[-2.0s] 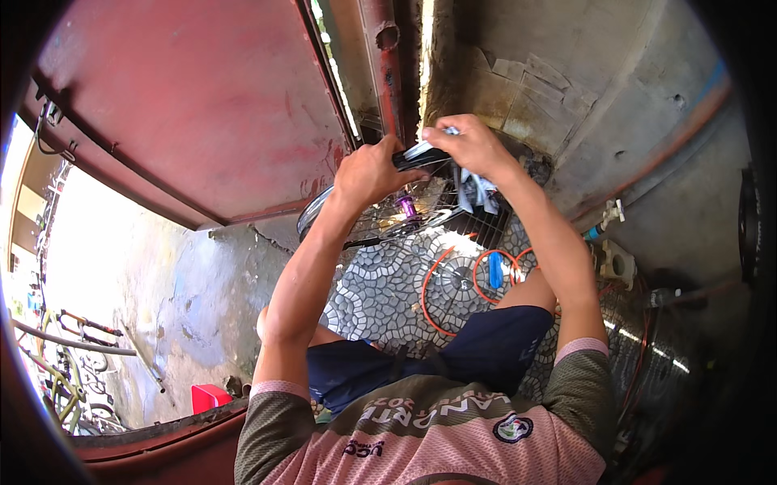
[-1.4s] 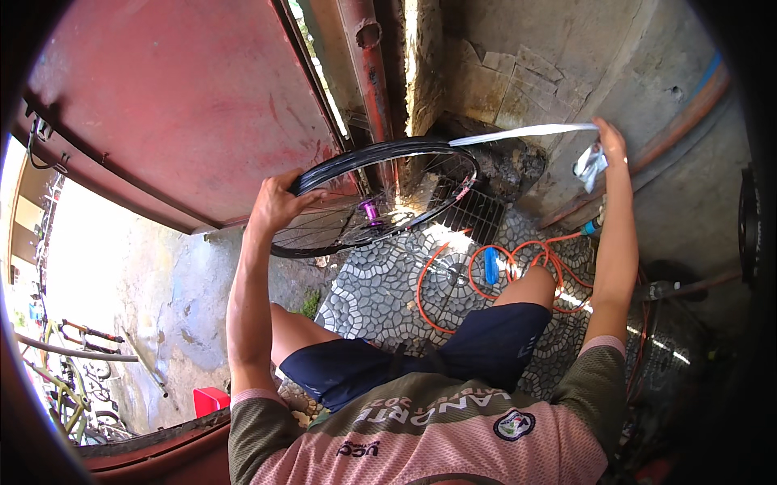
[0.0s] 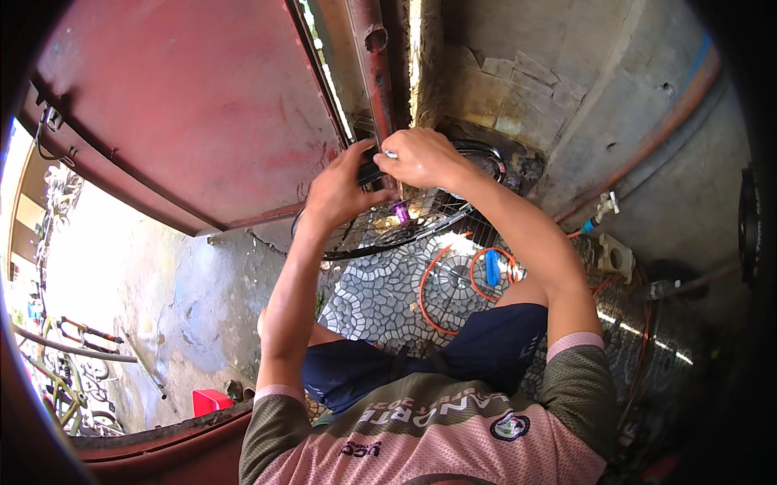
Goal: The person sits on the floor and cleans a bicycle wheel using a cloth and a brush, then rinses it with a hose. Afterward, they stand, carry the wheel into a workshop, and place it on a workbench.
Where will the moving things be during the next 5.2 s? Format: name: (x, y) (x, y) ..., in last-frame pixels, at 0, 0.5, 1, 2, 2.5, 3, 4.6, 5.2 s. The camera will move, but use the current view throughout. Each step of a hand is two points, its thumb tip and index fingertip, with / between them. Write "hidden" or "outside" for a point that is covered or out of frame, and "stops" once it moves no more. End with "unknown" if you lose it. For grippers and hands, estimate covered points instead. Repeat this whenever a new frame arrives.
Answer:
black bicycle wheel with purple hub: (398, 206) (379, 206) (363, 211) (360, 215) (386, 200) (390, 201) (394, 205) (374, 213)
white and black rim tape strip: (449, 189) (538, 154) (553, 149) (439, 168) (414, 129) (433, 118) (480, 166) (566, 157)
left hand: (395, 193)/(368, 142) (363, 185)/(342, 169) (298, 202)/(285, 199) (288, 202)/(273, 206) (299, 238)/(288, 228) (391, 173)/(361, 153) (381, 179)/(353, 163) (306, 210)/(281, 203)
right hand: (379, 160)/(397, 165) (510, 106)/(514, 119) (566, 113)/(563, 116) (435, 161)/(446, 153) (420, 76)/(410, 91) (455, 56)/(444, 70) (439, 118)/(447, 123) (585, 118)/(581, 118)

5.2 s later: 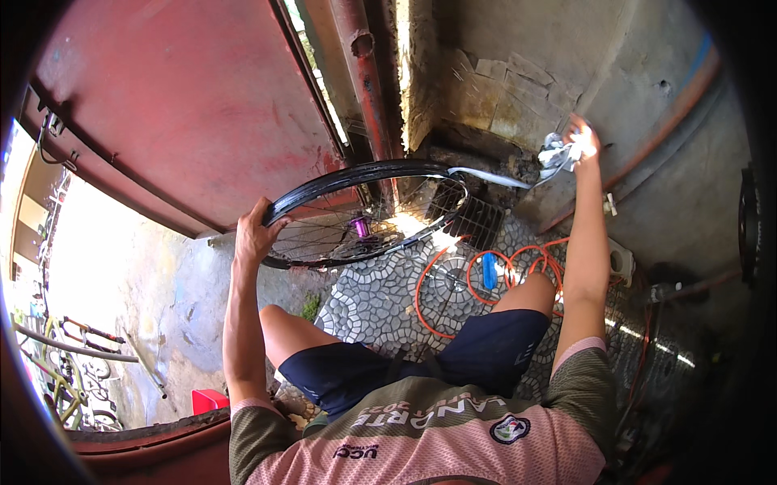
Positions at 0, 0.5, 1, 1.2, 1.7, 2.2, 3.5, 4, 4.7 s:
black bicycle wheel with purple hub: (361, 219) (361, 221) (391, 206) (385, 209) (375, 224) (387, 225) (340, 220) (353, 216) (382, 202)
white and black rim tape strip: (555, 156) (475, 201) (406, 210) (484, 139) (552, 143) (488, 205) (536, 171) (472, 208) (425, 205)
left hand: (293, 218)/(270, 211) (291, 218)/(267, 212) (376, 186)/(361, 159) (355, 191)/(341, 180) (310, 220)/(299, 211) (324, 227)/(318, 203) (281, 203)/(263, 203) (295, 199)/(278, 196) (382, 179)/(355, 162)
right hand: (573, 117)/(570, 117) (439, 159)/(454, 177) (351, 156)/(366, 167) (495, 76)/(502, 92) (579, 101)/(578, 115) (450, 179)/(447, 158) (554, 120)/(546, 118) (440, 168)/(455, 185) (371, 154)/(388, 169)

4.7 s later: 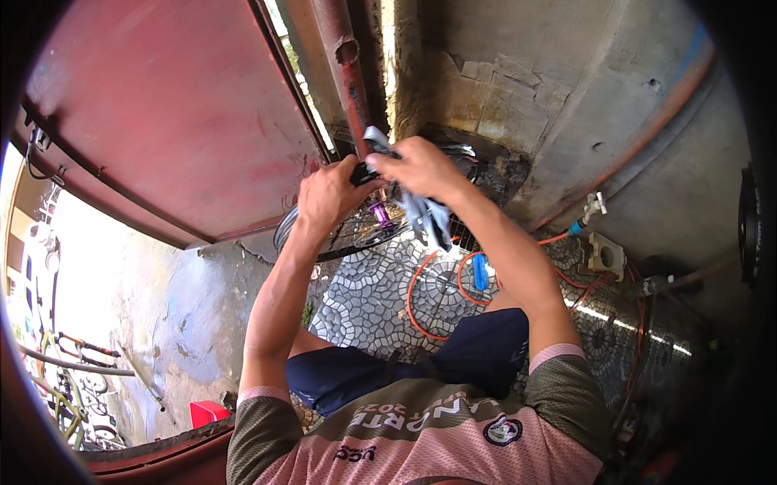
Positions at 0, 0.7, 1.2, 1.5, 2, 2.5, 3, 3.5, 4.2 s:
black bicycle wheel with purple hub: (379, 209) (350, 216) (364, 223) (366, 227) (328, 227) (337, 226) (344, 221) (387, 212) (344, 218)
white and black rim tape strip: (422, 212) (553, 178) (471, 215) (492, 212) (543, 199) (504, 210) (457, 213) (438, 206) (557, 156)
left hand: (380, 185)/(352, 168) (290, 212)/(268, 206) (312, 223)/(285, 209) (303, 237)/(280, 221) (239, 242)/(232, 239) (245, 235)/(235, 232) (254, 232)/(242, 225) (332, 215)/(309, 172) (283, 188)/(268, 184)
right hand: (368, 161)/(385, 175) (545, 118)/(544, 126) (422, 183)/(441, 190) (454, 184)/(470, 189) (549, 158)/(545, 158) (459, 173)/(474, 187) (444, 171)/(446, 182) (399, 144)/(410, 160) (596, 128)/(590, 129)

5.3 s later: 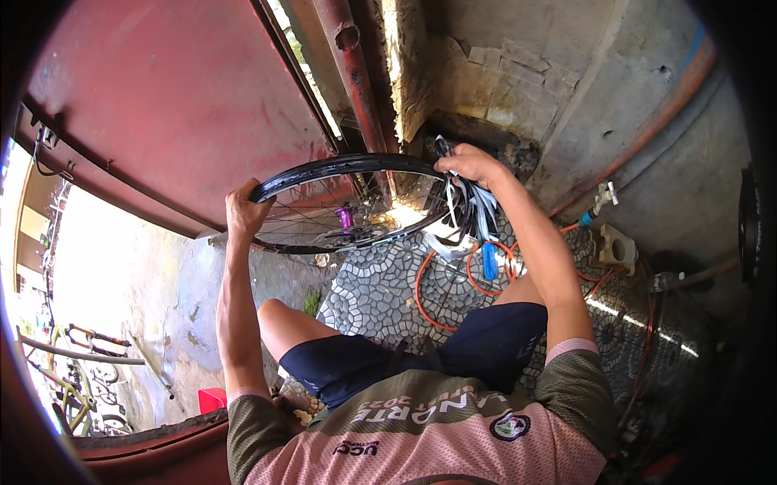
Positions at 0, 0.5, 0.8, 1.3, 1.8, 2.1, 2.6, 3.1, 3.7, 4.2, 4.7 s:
black bicycle wheel with purple hub: (346, 211) (370, 202) (352, 204) (349, 201) (333, 208) (318, 214) (331, 211) (349, 208) (378, 199) stops
white and black rim tape strip: (467, 204) (439, 174) (450, 161) (519, 193) (553, 195) (573, 191) (504, 197) (446, 206) (422, 209) (409, 203) (424, 196)
left hand: (271, 193)/(259, 193) (316, 203)/(296, 172) (371, 156)/(344, 140) (316, 161)/(292, 153) (273, 182)/(252, 181) (246, 195)/(227, 200) (265, 187)/(244, 191) (259, 208)/(249, 215) (371, 171)/(367, 142) (270, 126)/(270, 130) (395, 167)/(372, 156)
right hand: (435, 167)/(444, 173) (394, 131)/(395, 126) (415, 113)/(427, 105) (485, 145)/(498, 138) (529, 150)/(533, 144) (545, 157)/(543, 146) (454, 140)/(466, 144) (420, 150)/(429, 159) (386, 136)/(398, 148) (384, 124)/(402, 139) (398, 122)/(413, 133)

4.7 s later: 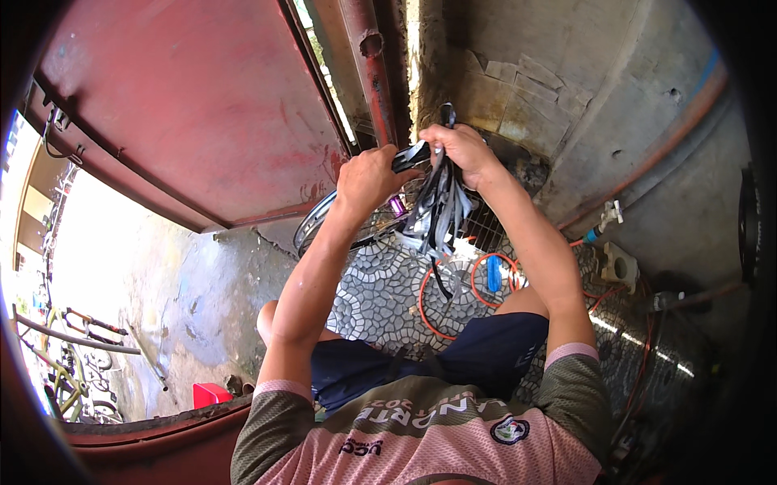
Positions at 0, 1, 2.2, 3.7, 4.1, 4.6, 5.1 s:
black bicycle wheel with purple hub: (396, 204) (348, 207) (345, 206) (376, 214) stops
white and black rim tape strip: (441, 206) (578, 157) (454, 230) (501, 181) (552, 129) (532, 166) (265, 75)
left hand: (414, 175)/(392, 163) (264, 211)/(257, 209) (256, 216)/(251, 217) (395, 174)/(368, 163) (314, 195)/(303, 188) (298, 206)/(285, 207) (367, 173)/(355, 165)
right hand: (421, 132)/(434, 144) (614, 133)/(609, 134) (442, 163)/(448, 176) (512, 110)/(520, 119) (581, 117)/(574, 115) (558, 118)/(551, 131) (326, 8)/(305, 9)

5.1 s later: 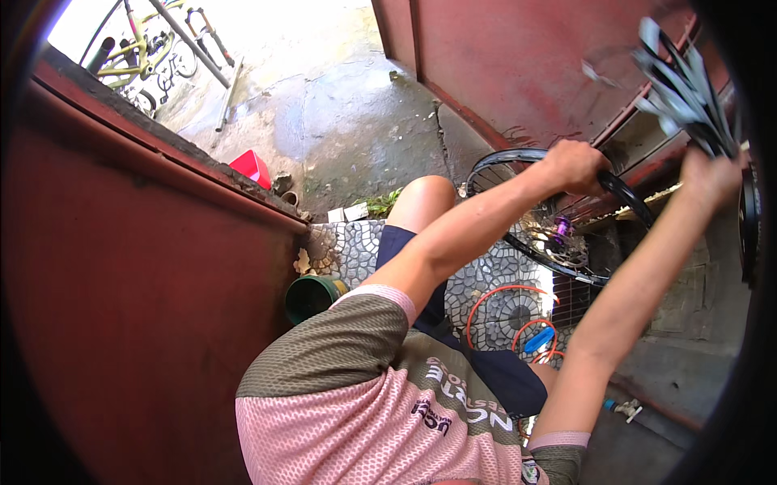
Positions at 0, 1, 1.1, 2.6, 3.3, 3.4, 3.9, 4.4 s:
black bicycle wheel with purple hub: (560, 222) (581, 236) (584, 238) (621, 259) stops
white and black rim tape strip: (677, 91) (417, 216) stops
orange water hose: (516, 336) (516, 336) (516, 336) (622, 353) (620, 351) (614, 347) (595, 353) (603, 348)
blue scrub brush: (539, 339) (539, 339) (539, 339) (539, 339) (539, 339) (539, 339) (561, 338) (586, 336)
left hand: (599, 194)/(595, 177) (620, 218)/(618, 199) (621, 215)/(619, 196) (679, 225)/(677, 215) (704, 215)/(679, 210) (693, 251)/(672, 226) (671, 226)/(680, 217) (664, 238)/(674, 228)
right hand: (708, 98)/(695, 74) (622, 328)/(609, 329) (615, 326)/(603, 328) (639, 320)/(622, 304) (648, 295)/(637, 282) (645, 280)/(635, 270) (584, 317)/(584, 327) (592, 333)/(590, 333)

